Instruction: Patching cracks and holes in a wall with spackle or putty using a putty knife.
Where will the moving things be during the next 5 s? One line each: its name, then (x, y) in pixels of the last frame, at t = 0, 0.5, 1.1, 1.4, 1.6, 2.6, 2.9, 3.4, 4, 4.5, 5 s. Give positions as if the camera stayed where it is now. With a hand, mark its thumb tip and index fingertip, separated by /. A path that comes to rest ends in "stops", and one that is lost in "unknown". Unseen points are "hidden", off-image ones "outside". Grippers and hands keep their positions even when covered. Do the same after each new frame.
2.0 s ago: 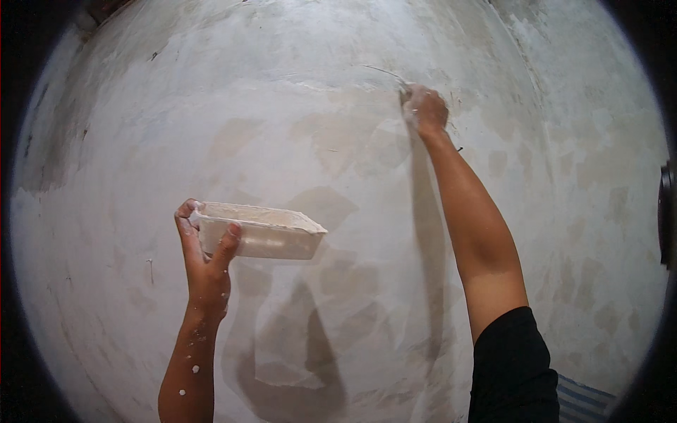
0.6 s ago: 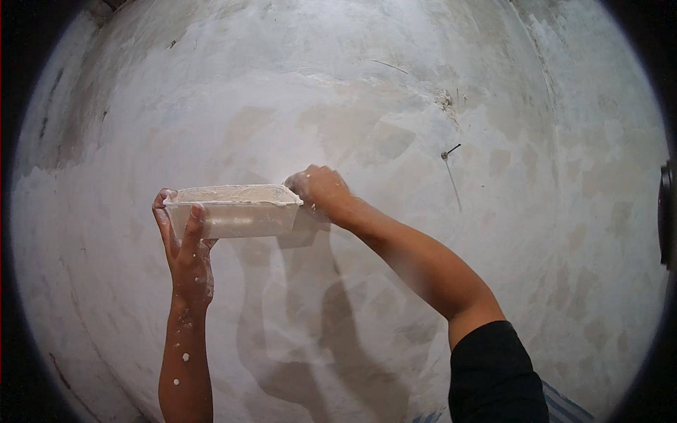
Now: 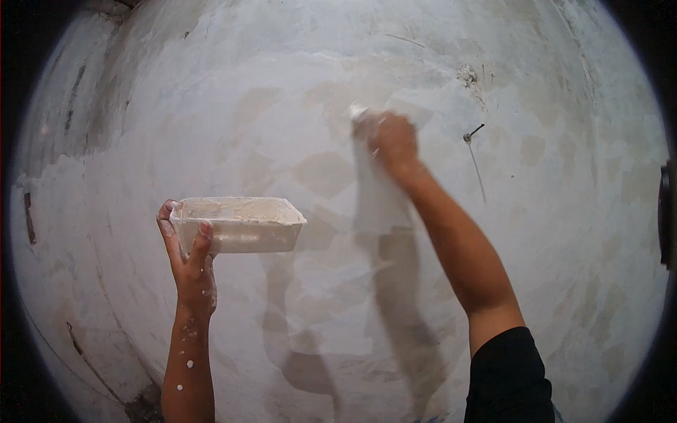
white plastic putty tub: (239, 224) (252, 284) (306, 409) (321, 421) (324, 420) (327, 415) (330, 414) (337, 422) (324, 414) (305, 419) (288, 422)
plaster-coated putty knife: (362, 115) (371, 258) (381, 411) outside outside outside outside outside outside (486, 368) (485, 402)
left hand: (205, 224)/(178, 201) (204, 271)/(210, 252) (272, 383)/(302, 382) (294, 393)/(324, 394) (297, 393)/(328, 392) (304, 391)/(334, 388) (297, 388)/(330, 385) (309, 409)/(334, 384) (292, 390)/(324, 382) (270, 388)/(303, 382) (267, 389)/(296, 378)
right hand: (368, 128)/(369, 124) (381, 258)/(377, 250) outside/(391, 414) outside outside outside outside outside outside (495, 371)/(494, 353) (494, 413)/(484, 400)

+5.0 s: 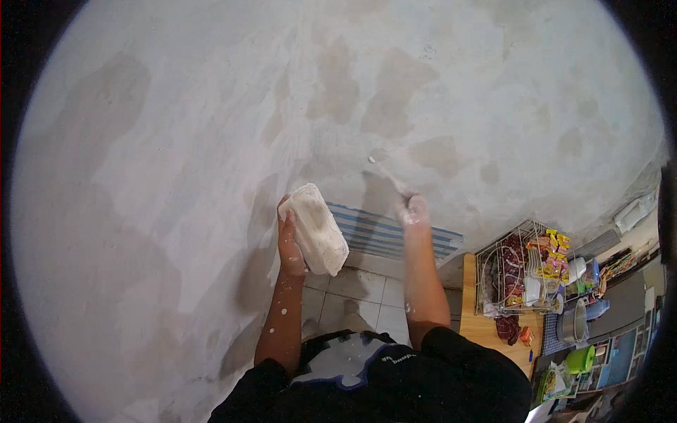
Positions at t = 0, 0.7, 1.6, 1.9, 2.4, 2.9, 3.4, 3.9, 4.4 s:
white plastic putty tub: (314, 229) (308, 224) (293, 228) (299, 217) (324, 174) (315, 134) (311, 136) stops
plaster-coated putty knife: (394, 179) (395, 175) (359, 177) (395, 142) (393, 152) (393, 48) (379, 52) (383, 35) (394, 5)
left hand: (289, 212)/(296, 197) (278, 205)/(294, 195) (267, 212)/(277, 200) (269, 201)/(291, 192) (285, 157)/(308, 146) (274, 120)/(299, 104) (269, 123)/(292, 106) stops
right hand: (403, 184)/(393, 176) (406, 185)/(399, 174) (374, 184)/(370, 176) (400, 153)/(400, 142) (402, 164)/(400, 153) (398, 60)/(395, 45) (371, 65)/(373, 62) (383, 47)/(386, 46) (407, 18)/(402, 14)

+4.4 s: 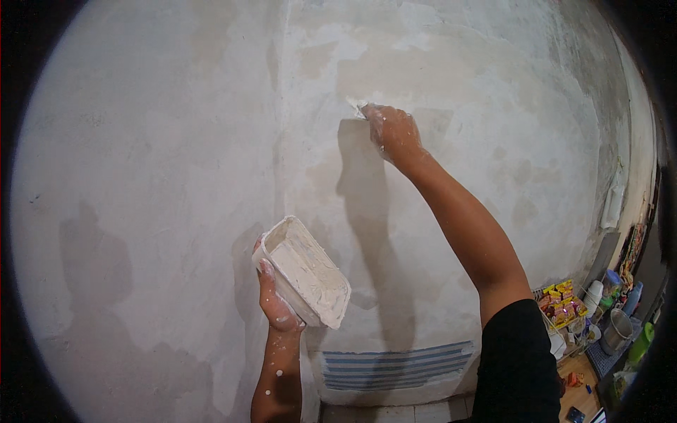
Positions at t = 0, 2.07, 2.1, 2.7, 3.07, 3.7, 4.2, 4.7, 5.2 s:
white plastic putty tub: (304, 272) (272, 272) (271, 272) (273, 271) (272, 274) (272, 277) (273, 287) (279, 274) (268, 294)
plaster-coated putty knife: (360, 108) (309, 180) (317, 166) (311, 208) (340, 168) (339, 171) (320, 253) (302, 263) (290, 299)
left hand: (256, 263)/(279, 239) (232, 269)/(242, 243) (232, 270)/(242, 244) (233, 267)/(243, 242) (230, 272)/(239, 248) (232, 277)/(240, 252) (233, 286)/(242, 266) (244, 258)/(239, 255) (238, 284)/(229, 277)
right hand: (375, 120)/(369, 117) (328, 187)/(318, 177) (334, 178)/(324, 168) (323, 222)/(316, 211) (332, 185)/(336, 179) (340, 183)/(342, 178) (327, 250)/(318, 251) (319, 271)/(313, 269) (297, 297)/(292, 304)

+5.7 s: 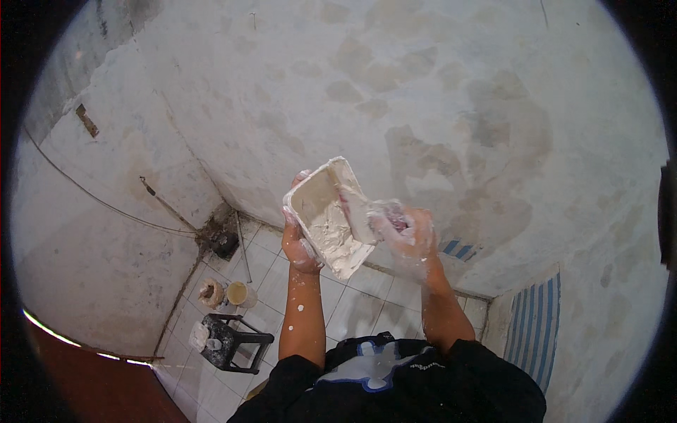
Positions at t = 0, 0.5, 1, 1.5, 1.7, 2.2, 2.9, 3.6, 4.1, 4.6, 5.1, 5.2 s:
white plastic putty tub: (328, 218) (329, 225) (331, 210) (343, 221) (339, 216) (317, 211) (317, 213) (322, 215) stops
plaster-coated putty knife: (366, 217) (352, 210) (383, 180) (389, 185) (382, 188) (393, 187) (439, 188) (455, 176) (401, 186) (410, 188) (436, 146) (416, 156)
left hand: (279, 208)/(302, 182) (289, 206)/(313, 189) (287, 213)/(299, 196) (329, 235)/(312, 200) (332, 234)/(309, 202) (315, 231)/(288, 214) (309, 230)/(286, 212) (311, 232)/(292, 207) (310, 232)/(291, 210) stops
right hand: (378, 216)/(381, 211) (371, 199)/(363, 201) (395, 197)/(396, 187) (404, 198)/(401, 188) (394, 200)/(395, 191) (386, 197)/(384, 188) (422, 203)/(427, 193) (440, 191)/(444, 184) (403, 201)/(406, 191) (401, 204)/(403, 198) (424, 165)/(425, 154) (410, 171)/(408, 161)

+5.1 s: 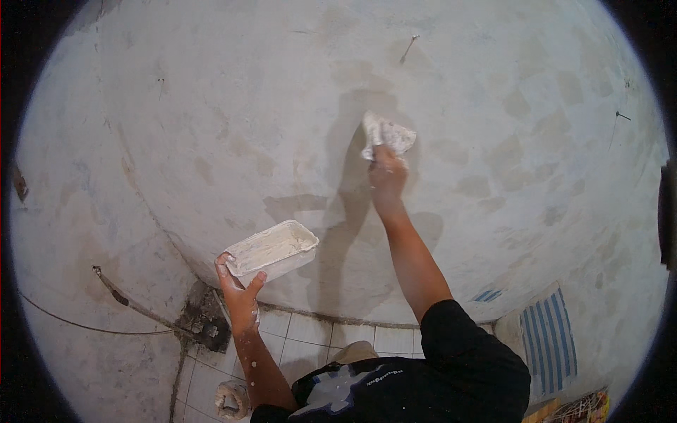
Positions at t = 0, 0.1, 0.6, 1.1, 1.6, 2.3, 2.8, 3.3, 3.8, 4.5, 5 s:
white plastic putty tub: (272, 253) (271, 252) (265, 251) (267, 255) (271, 254) (269, 258) (274, 257) (275, 250) (273, 252) (276, 250) (277, 273)
plaster-coated putty knife: (386, 136) (365, 156) (433, 131) (345, 185) (344, 205) (369, 183) (459, 116) (382, 157) (347, 203) (358, 233) (348, 228)
right hand: (377, 162)/(376, 149) (361, 175)/(357, 164) (421, 146)/(431, 133) (354, 197)/(354, 192) (344, 220)/(343, 217) (362, 204)/(362, 191) (451, 142)/(452, 124) (397, 176)/(392, 162) (362, 212)/(359, 203) (363, 242)/(363, 232) (373, 218)/(362, 216)

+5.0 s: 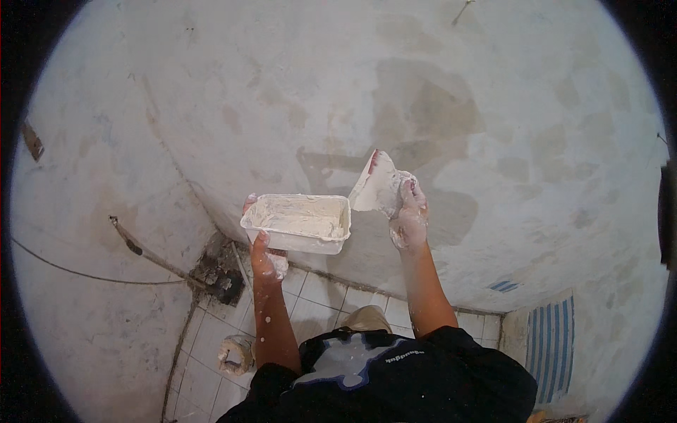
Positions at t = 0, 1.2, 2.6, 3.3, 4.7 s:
white plastic putty tub: (297, 222) (309, 227) (346, 230) (376, 188) (342, 78)
plaster-coated putty knife: (379, 185) (363, 203) (371, 194) (431, 151) (447, 2)
left hand: (269, 235)/(258, 206) (280, 234)/(267, 212) (353, 264)/(326, 211) (366, 226)/(353, 183) (327, 144)/(262, 46)
right hand: (406, 179)/(395, 175) (371, 212)/(379, 199) (381, 199)/(380, 194) (446, 138)/(436, 133) (457, 23)/(445, 9)

